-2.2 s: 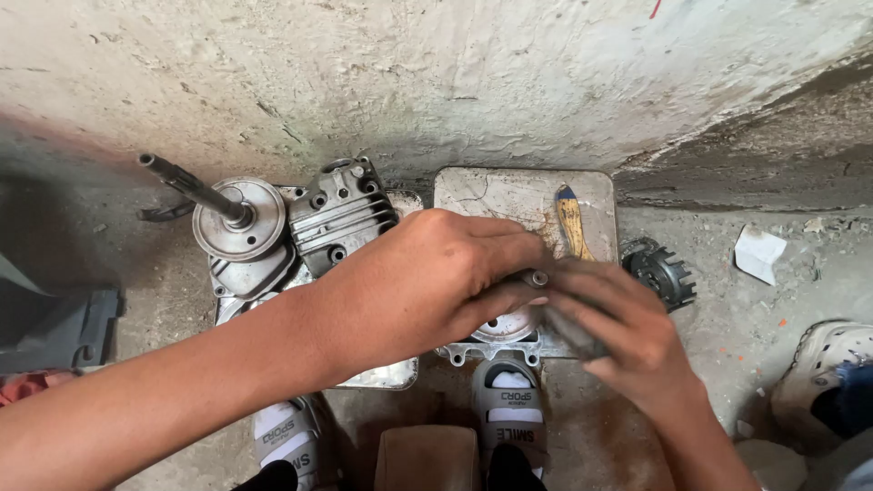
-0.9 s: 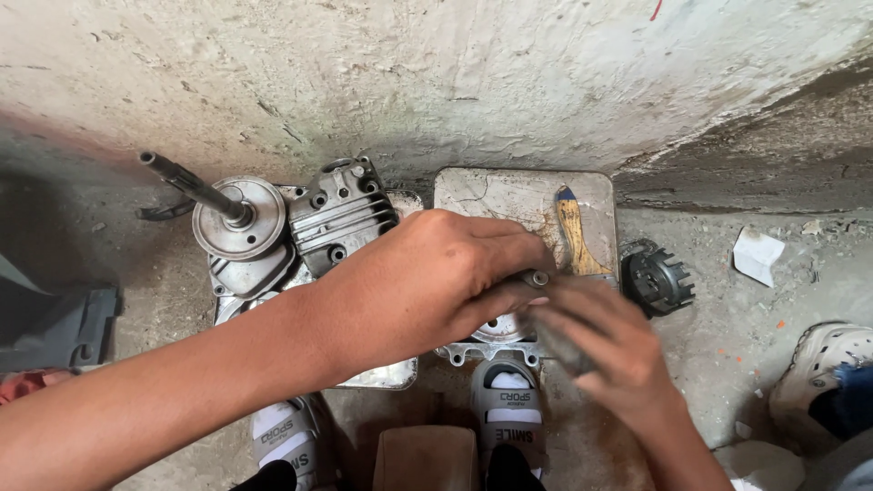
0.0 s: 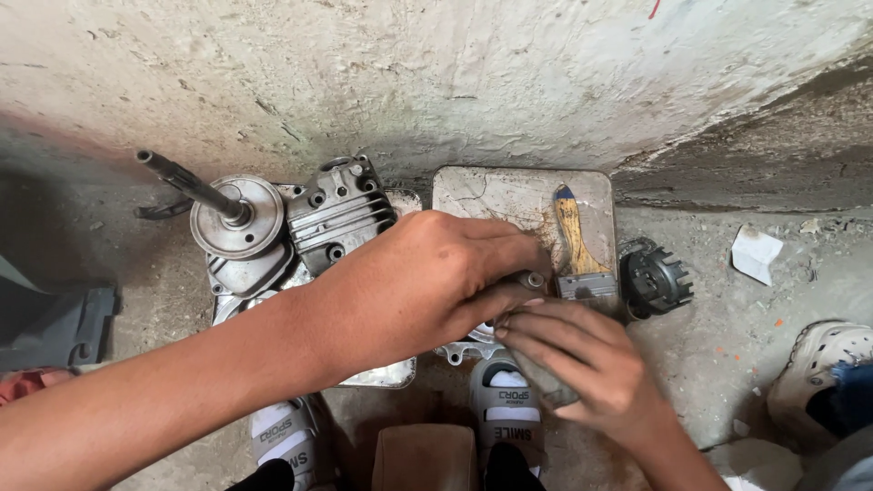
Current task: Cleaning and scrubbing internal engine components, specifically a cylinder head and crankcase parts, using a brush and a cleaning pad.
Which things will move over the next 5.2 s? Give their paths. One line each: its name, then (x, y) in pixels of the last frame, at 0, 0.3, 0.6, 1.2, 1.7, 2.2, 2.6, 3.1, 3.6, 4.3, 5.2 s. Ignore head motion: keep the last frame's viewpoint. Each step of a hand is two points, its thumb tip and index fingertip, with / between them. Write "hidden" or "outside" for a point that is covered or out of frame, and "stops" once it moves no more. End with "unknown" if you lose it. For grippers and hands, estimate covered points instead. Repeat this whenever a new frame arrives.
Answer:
gray abrasive cleaning pad: (540, 371) (535, 379) (548, 362) (570, 333) (536, 379) (563, 341) (563, 341) (530, 381) (567, 331) (564, 341) (521, 389)
right hand: (518, 368)/(511, 328) (506, 381)/(498, 345) (519, 354)/(517, 321) (552, 329)/(548, 288) (507, 387)/(505, 341) (538, 324)/(535, 298) (534, 336)/(546, 323) (506, 372)/(505, 336) (550, 313)/(550, 285) (547, 319)/(542, 290) (499, 378)/(498, 342)

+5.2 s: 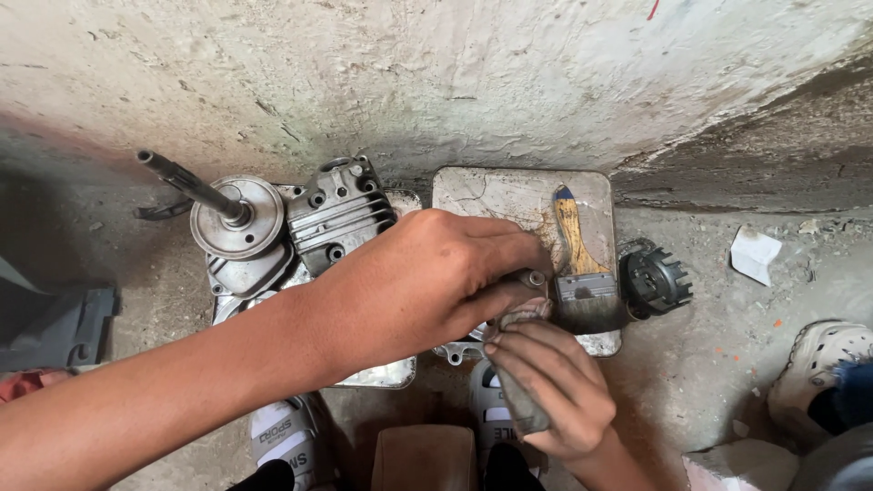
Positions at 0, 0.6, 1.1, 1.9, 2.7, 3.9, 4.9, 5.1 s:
gray abrasive cleaning pad: (520, 389) (547, 354) (522, 375) (555, 352) (553, 352) (531, 387) (538, 384) (564, 361)
metal crankcase cover with disc and shaft: (482, 331) (492, 329) (480, 332) (495, 326) (496, 325) (485, 332) (490, 329) (499, 325)
right hand: (498, 377)/(497, 341) (538, 336)/(535, 305) (507, 364)/(503, 321) (539, 334)/(537, 303) (538, 336)/(536, 305) (519, 389)/(510, 341) (516, 382)/(512, 336) (533, 352)/(530, 316)

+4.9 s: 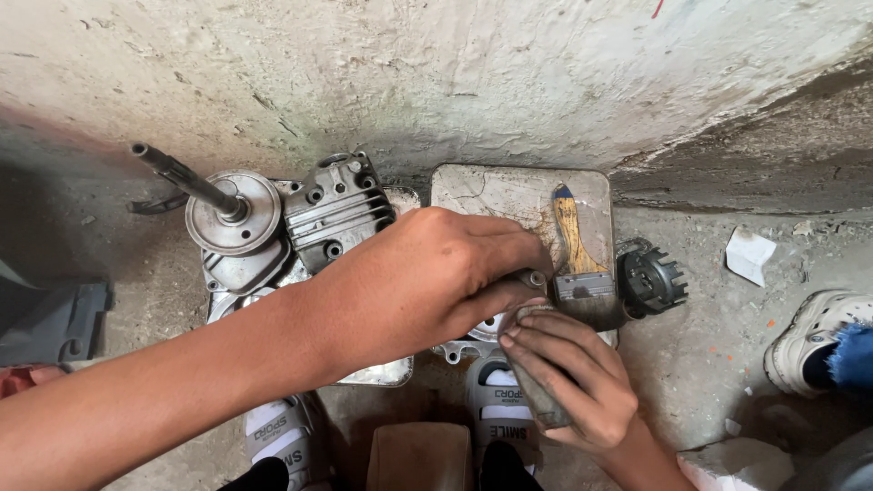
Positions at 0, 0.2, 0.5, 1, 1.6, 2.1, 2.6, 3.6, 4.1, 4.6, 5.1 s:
gray abrasive cleaning pad: (536, 383) (562, 360) (560, 374) (575, 339) (507, 392) (566, 344) (524, 383) (564, 346) (515, 396) (567, 336) (565, 333)
metal crankcase cover with disc and shaft: (488, 327) (497, 324) (494, 323) (500, 322) (505, 308) (497, 322) (474, 332) (496, 324) (490, 324) (500, 324) (500, 324)
right hand: (514, 382)/(510, 335) (531, 351)/(528, 315) (534, 356)/(528, 328) (547, 311)/(547, 295) (494, 390)/(483, 339) (543, 315)/(541, 296) (512, 366)/(500, 336) (538, 309)/(542, 294) (491, 358)/(487, 344) (539, 300)/(546, 292) (538, 299)/(548, 285)

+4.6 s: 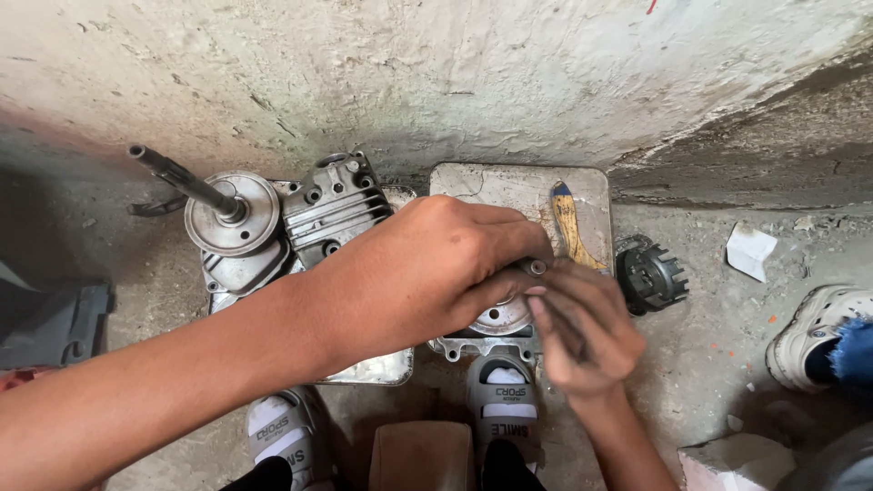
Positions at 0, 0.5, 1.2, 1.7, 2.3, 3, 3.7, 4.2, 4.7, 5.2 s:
gray abrasive cleaning pad: (566, 329) (564, 326) (567, 345) (566, 336) (558, 375) (568, 350) (575, 371) (616, 349) (552, 359) (541, 363)
metal crankcase cover with disc and shaft: (498, 316) (498, 316) (497, 318) (498, 319) (494, 319) (486, 331) (492, 328) (499, 317) (494, 328) (493, 331)
left hand: (521, 292)/(531, 260) (523, 291)/(533, 263) (520, 292)/(533, 263) (521, 298)/(526, 268) (523, 298)/(532, 270) (518, 305)/(519, 283) (487, 308)/(490, 289) (510, 299)/(496, 277) (522, 300)/(511, 286) (473, 298)/(478, 297)
right hand: (538, 294)/(544, 285) (537, 293)/(547, 279) (540, 307)/(539, 292) (535, 299)/(540, 286) (530, 338)/(531, 327) (541, 320)/(542, 311) (537, 334)/(534, 318) (576, 312)/(578, 297) (527, 327)/(526, 315) (513, 333)/(516, 323)

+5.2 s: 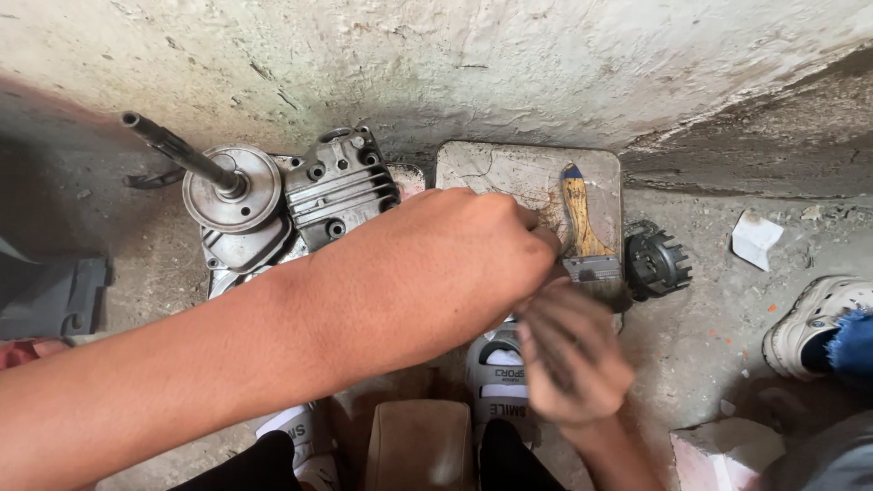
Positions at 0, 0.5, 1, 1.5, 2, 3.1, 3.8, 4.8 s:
gray abrasive cleaning pad: (554, 352) (553, 354) (579, 316) (544, 365) (556, 345) (577, 323) (568, 334) (517, 378)
metal crankcase cover with disc and shaft: (510, 321) (507, 320) (523, 309) (528, 297) (509, 317) (517, 314) (511, 315) (527, 300)
left hand: (490, 285)/(496, 284) (491, 279)/(503, 280) (499, 277)/(513, 266) (499, 279)/(510, 271) (499, 281)/(511, 266) (493, 278)/(514, 256) stops
right hand: (524, 320)/(529, 310) (521, 325)/(529, 317) (551, 291)/(557, 279) (508, 334)/(515, 324) (530, 315)/(534, 305) (544, 298)/(550, 285) (537, 302)/(541, 293) (490, 353)/(491, 334)

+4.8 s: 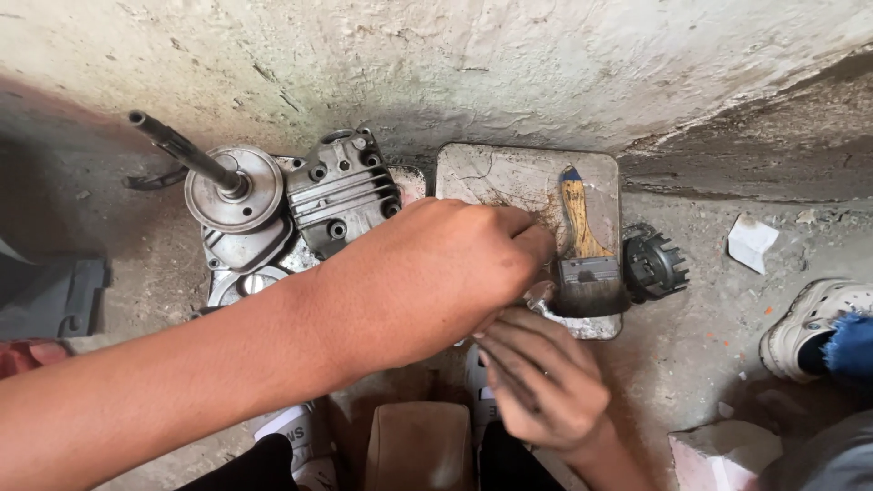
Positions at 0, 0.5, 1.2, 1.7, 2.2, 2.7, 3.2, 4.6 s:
gray abrasive cleaning pad: (516, 378) (565, 326) (571, 321) (545, 345) (533, 355) (570, 317) (543, 344) (573, 313)
metal crankcase cover with disc and shaft: (525, 300) (511, 315) (510, 311) (499, 322) (505, 317) (511, 311) (500, 321) (511, 313)
right hand: (489, 354)/(489, 334) (534, 299)/(539, 286) (537, 292)/(546, 282) (516, 316)/(519, 305) (504, 330)/(508, 313) (534, 290)/(544, 278) (515, 316)/(522, 303) (543, 283)/(548, 270)

